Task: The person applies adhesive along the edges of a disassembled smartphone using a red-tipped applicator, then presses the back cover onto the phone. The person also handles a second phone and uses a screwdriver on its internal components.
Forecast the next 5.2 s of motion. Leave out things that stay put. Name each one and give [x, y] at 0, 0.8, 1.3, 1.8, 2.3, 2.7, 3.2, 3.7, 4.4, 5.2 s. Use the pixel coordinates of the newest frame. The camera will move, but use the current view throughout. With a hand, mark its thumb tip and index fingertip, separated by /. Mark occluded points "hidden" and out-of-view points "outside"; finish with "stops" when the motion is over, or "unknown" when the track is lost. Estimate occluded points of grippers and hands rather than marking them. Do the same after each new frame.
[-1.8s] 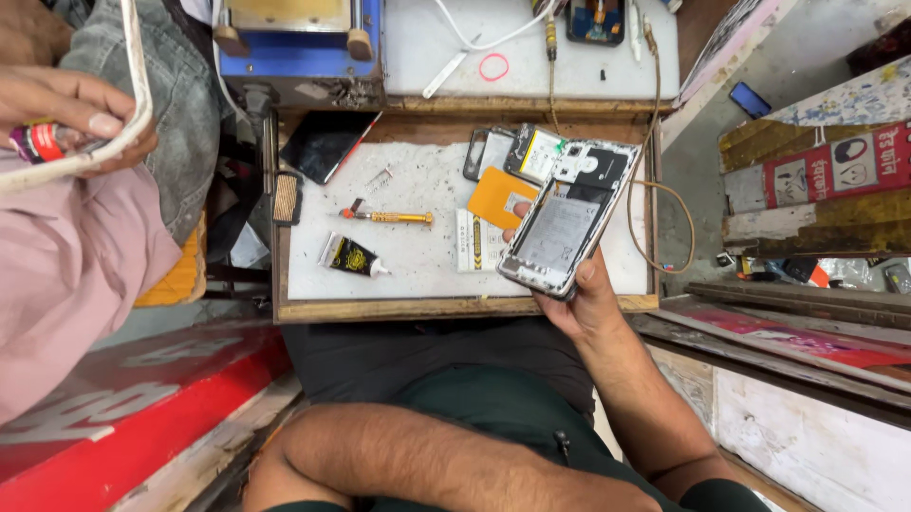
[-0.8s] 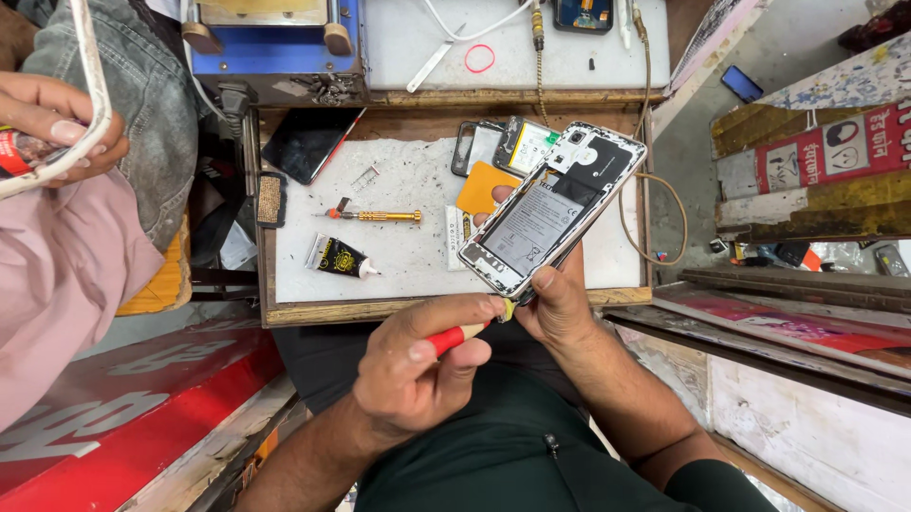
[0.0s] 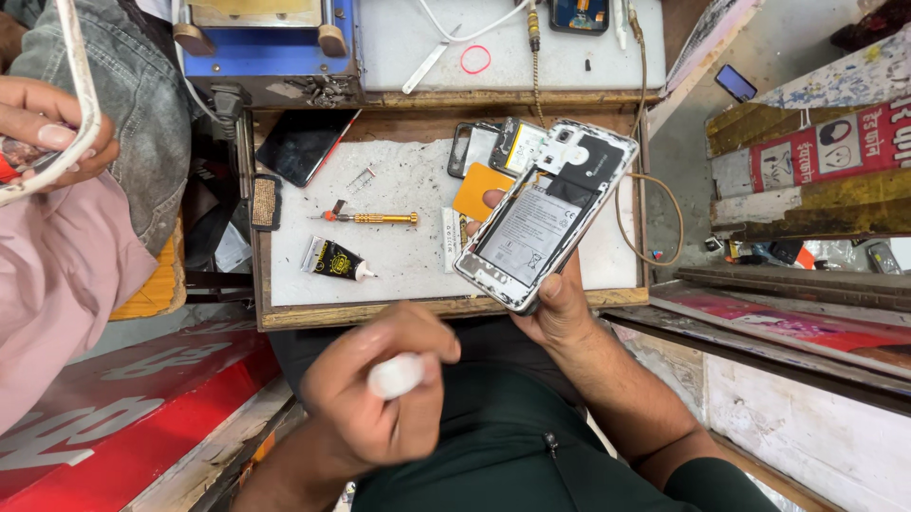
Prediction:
disassembled smartphone with loose screen: [547, 215] [520, 215] [524, 218] [549, 206] [547, 207] [548, 206] [551, 204] [547, 207] [539, 206] [516, 206]
red screwdriver with white cap: [399, 374] [487, 351] [388, 359] [423, 376] [424, 350] [420, 339] [420, 340] [418, 343] [457, 312] hidden
left hand: [469, 352]/[437, 320] [487, 312]/[507, 280] [428, 360]/[431, 306] [483, 379]/[413, 384] [467, 350]/[410, 345] [458, 339]/[392, 325] [460, 340]/[392, 335] [458, 344]/[389, 342] [494, 317]/[456, 296] [496, 340]/[500, 323]
right hand: [551, 281]/[518, 188] [558, 287]/[476, 204] [537, 294]/[488, 197] [527, 286]/[511, 185] [528, 289]/[511, 184] [531, 289]/[511, 184] [534, 288]/[511, 183] [533, 289]/[512, 183] [537, 280]/[502, 189] [530, 291]/[478, 201]

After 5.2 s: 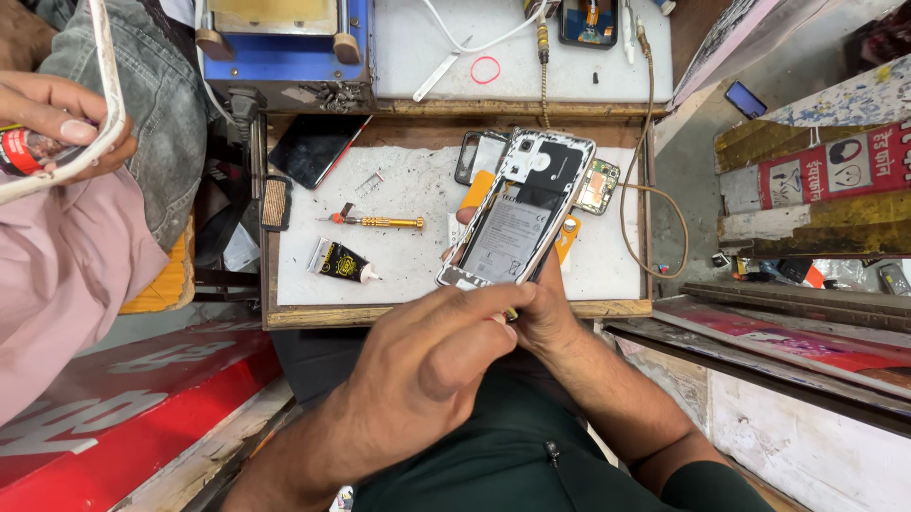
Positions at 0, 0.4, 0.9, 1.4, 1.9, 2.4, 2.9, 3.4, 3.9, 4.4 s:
red screwdriver with white cap: hidden hidden hidden [468, 325] [459, 359] [435, 336] [435, 339] [466, 316] [440, 337] [434, 340]
left hand: [496, 344]/[501, 326] [507, 329]/[506, 309] [508, 326]/[489, 311] [501, 330]/[464, 325] [491, 344]/[465, 364] [470, 335]/[420, 327] [469, 335]/[421, 328] [491, 325]/[455, 311] [472, 341]/[428, 332] [468, 340]/[422, 333]
right hand: [532, 297]/[483, 208] [518, 279]/[481, 207] [517, 281]/[475, 209] [523, 280]/[477, 206] [518, 277]/[486, 197] [522, 275]/[488, 196] [524, 279]/[488, 196] [524, 276]/[490, 198] [533, 281]/[491, 195] [530, 281]/[489, 197]

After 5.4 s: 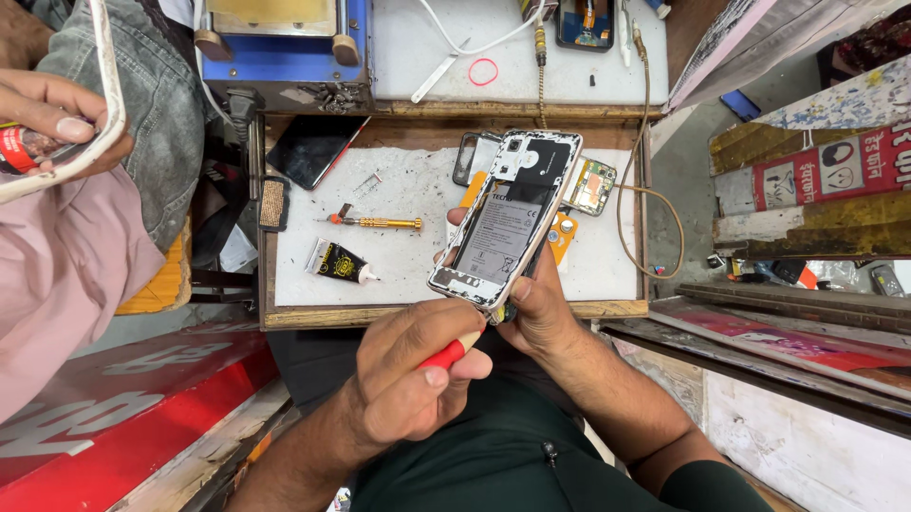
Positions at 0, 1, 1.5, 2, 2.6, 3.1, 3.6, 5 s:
disassembled smartphone with loose screen: [508, 218] [509, 216] [513, 216] [512, 216] [523, 217] [525, 217] [528, 216] [508, 213]
red screwdriver with white cap: [446, 356] [422, 337] [413, 335] [407, 331] [402, 330] [400, 326] [398, 327] hidden
left hand: [491, 363]/[429, 370] [459, 347]/[394, 333] [454, 341]/[389, 328] [446, 335]/[388, 323] [440, 330]/[381, 315] [434, 327]/[379, 311] [435, 332]/[377, 314] [504, 315]/[483, 294]
right hand: [523, 288]/[479, 204] [527, 281]/[482, 200] [527, 284]/[489, 196] [527, 287]/[492, 195] [518, 295]/[497, 195] [518, 292]/[499, 195] [520, 288]/[502, 193] [513, 274]/[486, 204]

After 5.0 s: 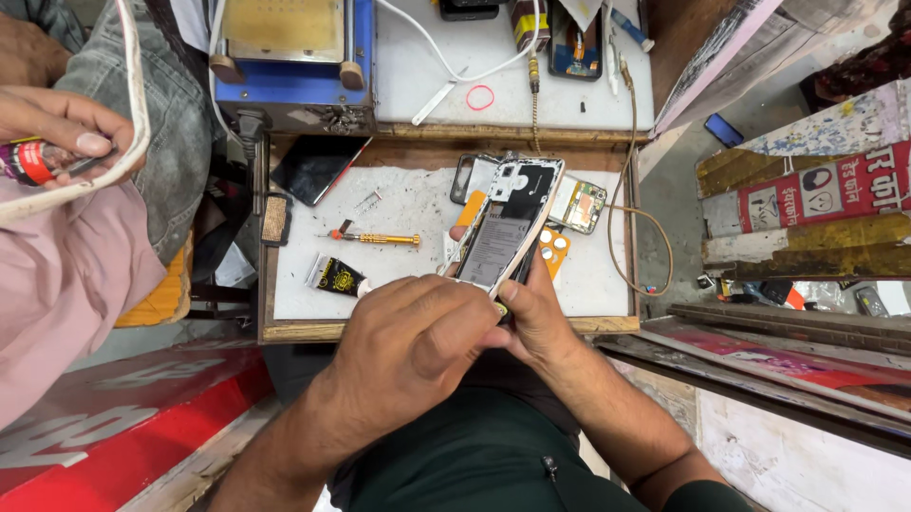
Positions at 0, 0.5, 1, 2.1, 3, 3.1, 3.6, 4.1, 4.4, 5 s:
red screwdriver with white cap: hidden [462, 335] [456, 353] [450, 354] [441, 353] [440, 352] [432, 358] [434, 361] [451, 339] hidden
left hand: [501, 328]/[481, 304] [502, 354]/[455, 322] [505, 362]/[451, 356] [493, 363]/[440, 355] [482, 360]/[431, 344] [483, 361]/[431, 343] [477, 366]/[422, 351] [478, 366]/[434, 349] [478, 346]/[442, 327] [500, 335]/[471, 308]

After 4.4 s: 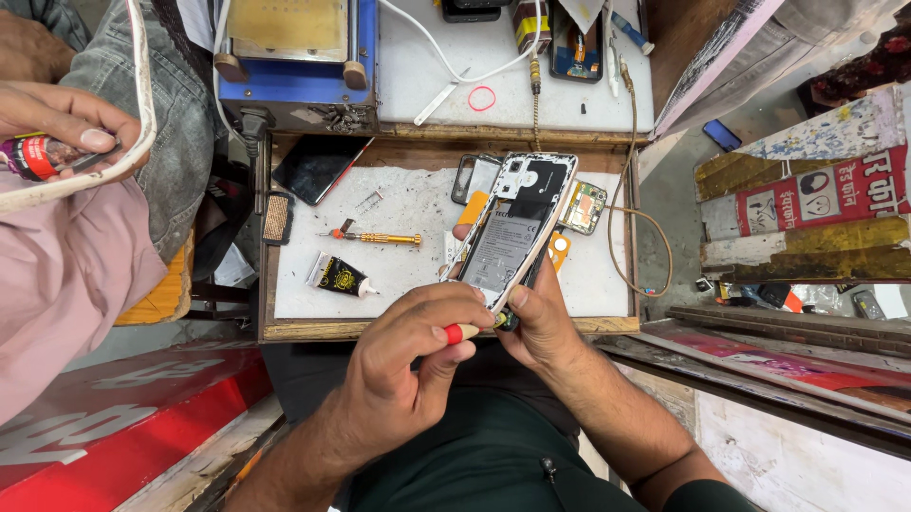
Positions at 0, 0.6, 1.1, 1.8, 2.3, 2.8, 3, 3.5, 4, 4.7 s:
disassembled smartphone with loose screen: [512, 230] [506, 234] [500, 236] [495, 227] [486, 226] [483, 226] [486, 226] [492, 227] [494, 239] [493, 236]
red screwdriver with white cap: [453, 336] hidden hidden [437, 269] [437, 269] [426, 270] [425, 274] [427, 286] [422, 292] [425, 297]
left hand: [480, 343]/[443, 323] [502, 332]/[473, 303] [501, 335]/[477, 311] [493, 324]/[458, 246] [482, 324]/[471, 249] [469, 322]/[460, 245] [469, 323]/[455, 245] [474, 328]/[458, 255] [460, 331]/[452, 261] [462, 333]/[468, 269]
right hand: [518, 293]/[485, 220] [515, 290]/[481, 226] [514, 292]/[479, 226] [480, 291]/[515, 183] [479, 296]/[515, 180] [486, 293]/[521, 170] [488, 299]/[528, 171] [496, 268]/[554, 150] [507, 250]/[553, 164] [503, 247]/[543, 155]

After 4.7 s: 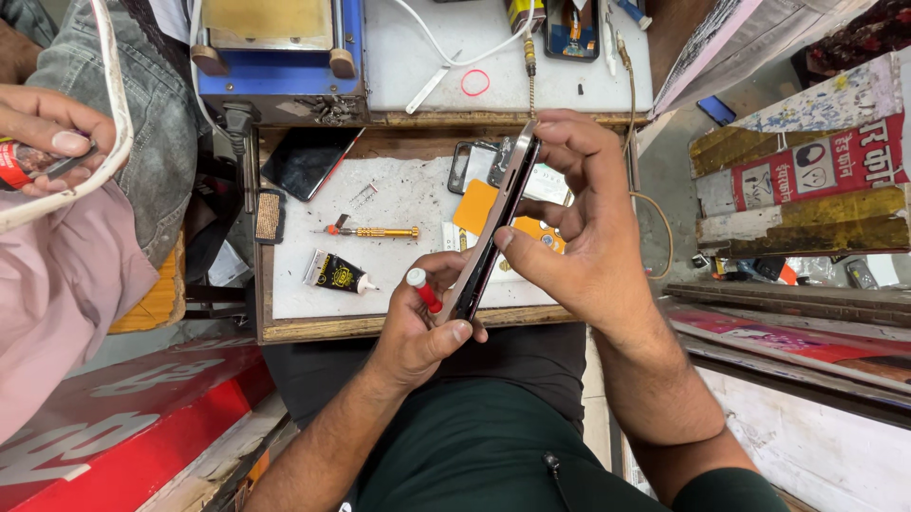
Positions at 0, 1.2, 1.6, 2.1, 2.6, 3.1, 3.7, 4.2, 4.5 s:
disassembled smartphone with loose screen: [494, 228] [476, 218] [460, 202] [451, 207] [451, 228] [445, 220] [468, 233] [475, 241] [477, 253]
red screwdriver with white cap: [426, 292] [415, 288] [410, 284] [407, 293] [405, 321] [395, 320] [407, 311] [413, 320] [419, 320]
left hand: [466, 327]/[468, 261] [442, 325]/[463, 258] [430, 323]/[454, 251] [413, 327]/[461, 248] [424, 364]/[454, 278] [403, 355]/[467, 279] [413, 346]/[480, 273] [419, 358]/[481, 270] [422, 362]/[485, 274]
right hand: [505, 239]/[544, 143] [472, 204]/[487, 105] [434, 163]/[457, 92] [418, 149]/[452, 106] unknown

